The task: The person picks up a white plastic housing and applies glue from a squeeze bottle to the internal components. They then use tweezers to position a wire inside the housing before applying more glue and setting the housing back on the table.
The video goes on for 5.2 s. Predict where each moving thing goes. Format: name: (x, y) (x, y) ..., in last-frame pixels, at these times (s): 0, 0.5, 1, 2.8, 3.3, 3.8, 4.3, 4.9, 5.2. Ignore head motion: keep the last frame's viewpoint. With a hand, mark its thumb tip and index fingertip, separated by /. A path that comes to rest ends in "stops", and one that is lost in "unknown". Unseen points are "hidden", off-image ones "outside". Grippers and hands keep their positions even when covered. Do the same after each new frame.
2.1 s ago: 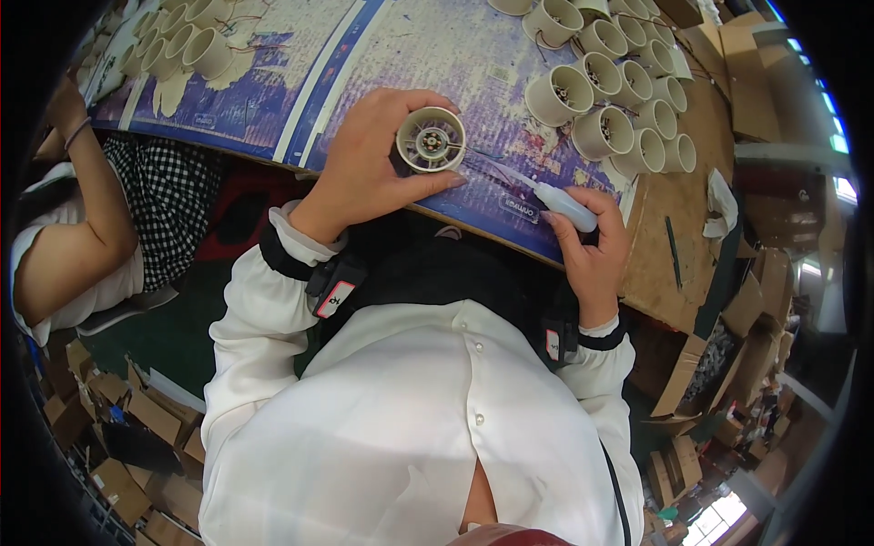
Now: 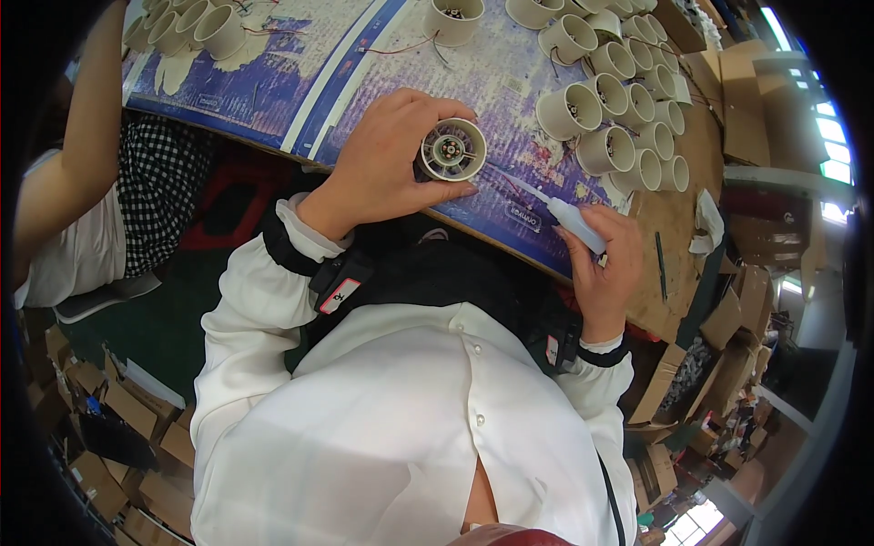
white plastic housing with wires: (452, 150) (427, 131) (255, 2) outside stops
white plastic housing with wires: (455, 18) (455, 18) (455, 18) (450, 132) (455, 143) (458, 147) stops
glue squeeze bottle: (575, 225) (595, 226) (600, 225) (573, 216) (573, 218) (575, 220) stops
left hand: (465, 186)/(469, 122) (442, 162)/(443, 99) (270, 20)/outside (455, 167)/(462, 99) (464, 182)/(472, 111) (470, 188)/(483, 117) (470, 188)/(484, 118) unknown
right hand: (561, 228)/(586, 210) (581, 231)/(603, 217) (586, 230)/(608, 218) (556, 220)/(581, 204) (556, 222)/(580, 205) stops

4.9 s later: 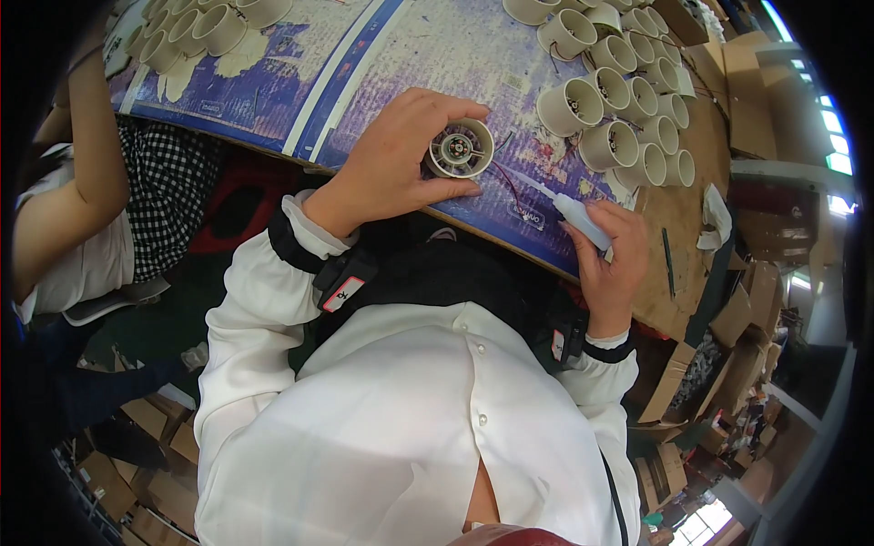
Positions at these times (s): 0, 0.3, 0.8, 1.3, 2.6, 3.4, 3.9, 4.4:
white plastic housing with wires: (460, 149) (461, 150) (462, 150) (462, 151) (441, 130) (256, 19) stops
white plastic housing with wires: (568, 106) (568, 106) (568, 106) (568, 106) (568, 106) (568, 106) (563, 103) (479, 144)
glue squeeze bottle: (583, 221) (584, 221) (585, 222) hidden (605, 229) (604, 220) (597, 213) (609, 223)

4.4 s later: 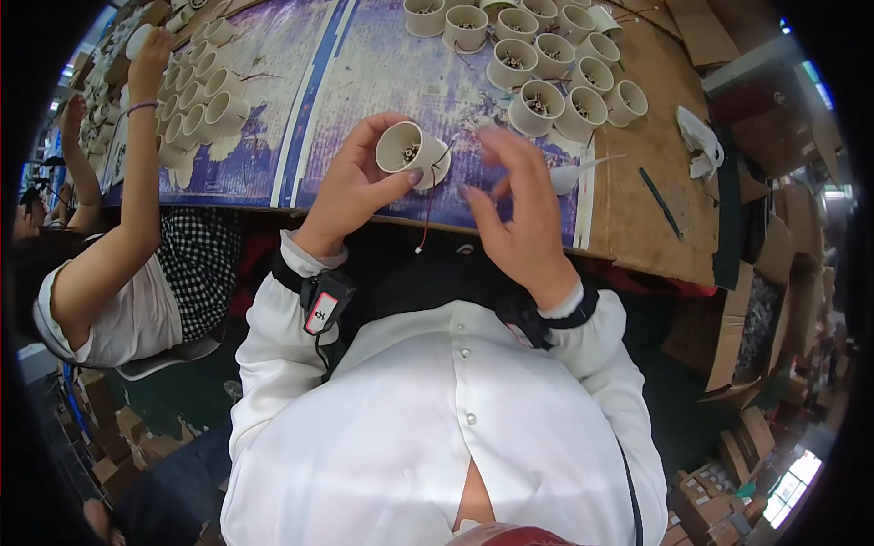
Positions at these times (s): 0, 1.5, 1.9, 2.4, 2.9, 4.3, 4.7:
white plastic housing with wires: (411, 153) (394, 146) (392, 144) (396, 147) (404, 154) (408, 153) (394, 157)
left hand: (417, 175)/(407, 120) (371, 117)/(410, 134) (382, 133)/(395, 121) (412, 174)/(392, 108) (424, 184)/(399, 117) (422, 173)/(411, 123) (416, 178)/(397, 124)
right hand: (472, 190)/(474, 155) (433, 136)/(429, 123) (443, 158)/(439, 143) (445, 171)/(441, 158) (442, 173)/(440, 158) (448, 197)/(432, 176) (452, 200)/(435, 177)

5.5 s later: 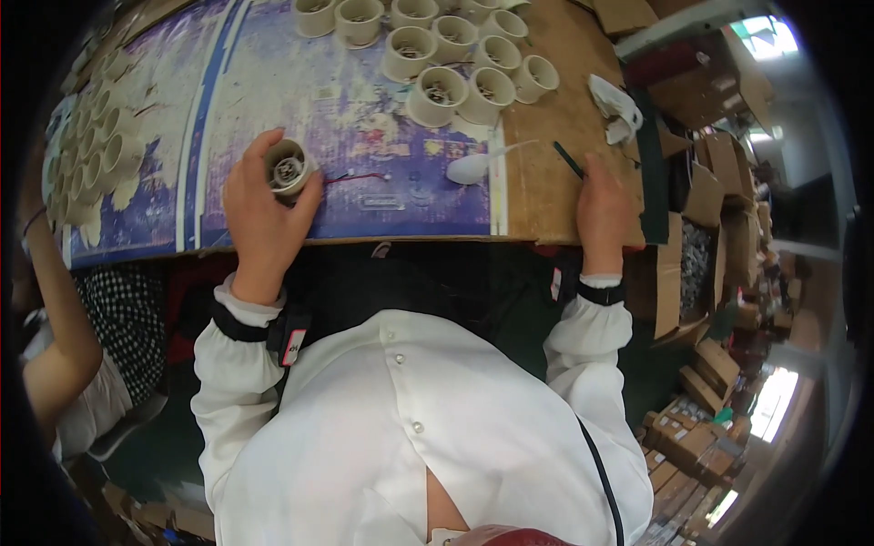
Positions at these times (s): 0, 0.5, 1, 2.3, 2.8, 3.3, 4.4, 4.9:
white plastic housing with wires: (287, 168) (301, 165) (311, 162) stops
black tweezers: (572, 162) (572, 189) (256, 217) (305, 149) (311, 145) (315, 145) (328, 131) (333, 142)
left hand: (311, 173)/(280, 131) (321, 175)/(292, 131) (326, 178)/(296, 130) (328, 180)/(297, 131) unknown
right hand: (590, 182)/(590, 160) (596, 195)/(594, 174) (422, 180)/(424, 162) (350, 143)/(359, 123) (350, 142)/(359, 122) (349, 143)/(359, 122) (342, 137)/(349, 119) (348, 146)/(355, 126)

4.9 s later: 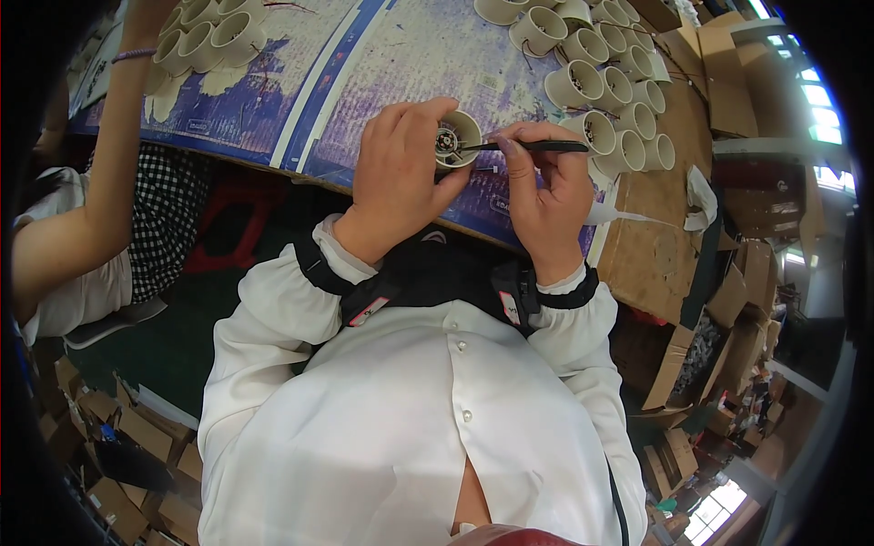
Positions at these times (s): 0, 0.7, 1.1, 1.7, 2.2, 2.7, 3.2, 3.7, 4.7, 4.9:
white plastic housing with wires: (453, 137) (451, 136) (452, 140) (451, 137) (449, 137) (425, 123) (406, 119) (417, 121) (421, 125) (423, 125)
glue squeeze bottle: (599, 213) (599, 213) (599, 213) (599, 213) (599, 213) (599, 213) (599, 213) (569, 206) (545, 211) (541, 208)
black tweezers: (526, 146) (514, 157) (515, 153) (515, 161) (510, 160) (656, 256) (657, 242) stops
right hand: (505, 146)/(521, 132) (487, 153)/(499, 142) (488, 153)/(501, 137) (488, 156)/(499, 145) (483, 154)/(495, 145) (650, 252)/(658, 243) (596, 224)/(619, 206) (555, 212)/(569, 191) (539, 220)/(546, 194) (538, 221)/(545, 193)

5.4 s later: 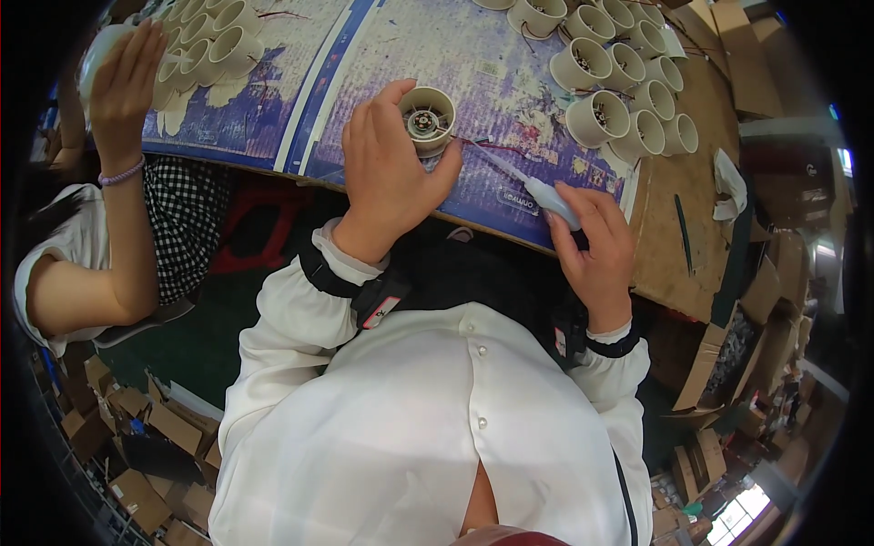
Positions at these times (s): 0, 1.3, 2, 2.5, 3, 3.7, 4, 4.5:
white plastic housing with wires: hidden (444, 126) (445, 126) (445, 125) (445, 125) (441, 123) (428, 121) (214, 89)
glue squeeze bottle: hidden (559, 202) (561, 198) (562, 196) (563, 196) (600, 205) (660, 216) (678, 212)

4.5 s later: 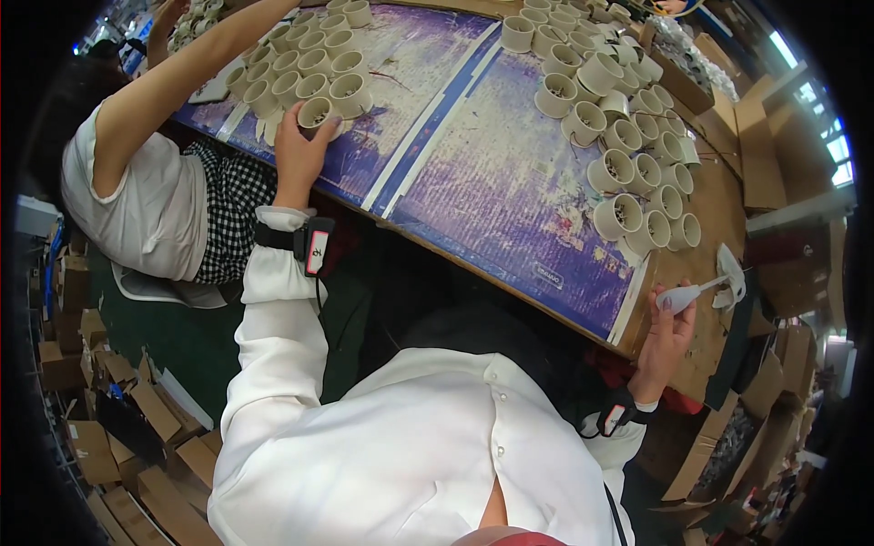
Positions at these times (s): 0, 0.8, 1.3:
white plastic housing with wires: (317, 117) (364, 138) (420, 125)
left hand: (335, 121)/(310, 105) (377, 147)/(351, 123) (434, 142)/(407, 108)

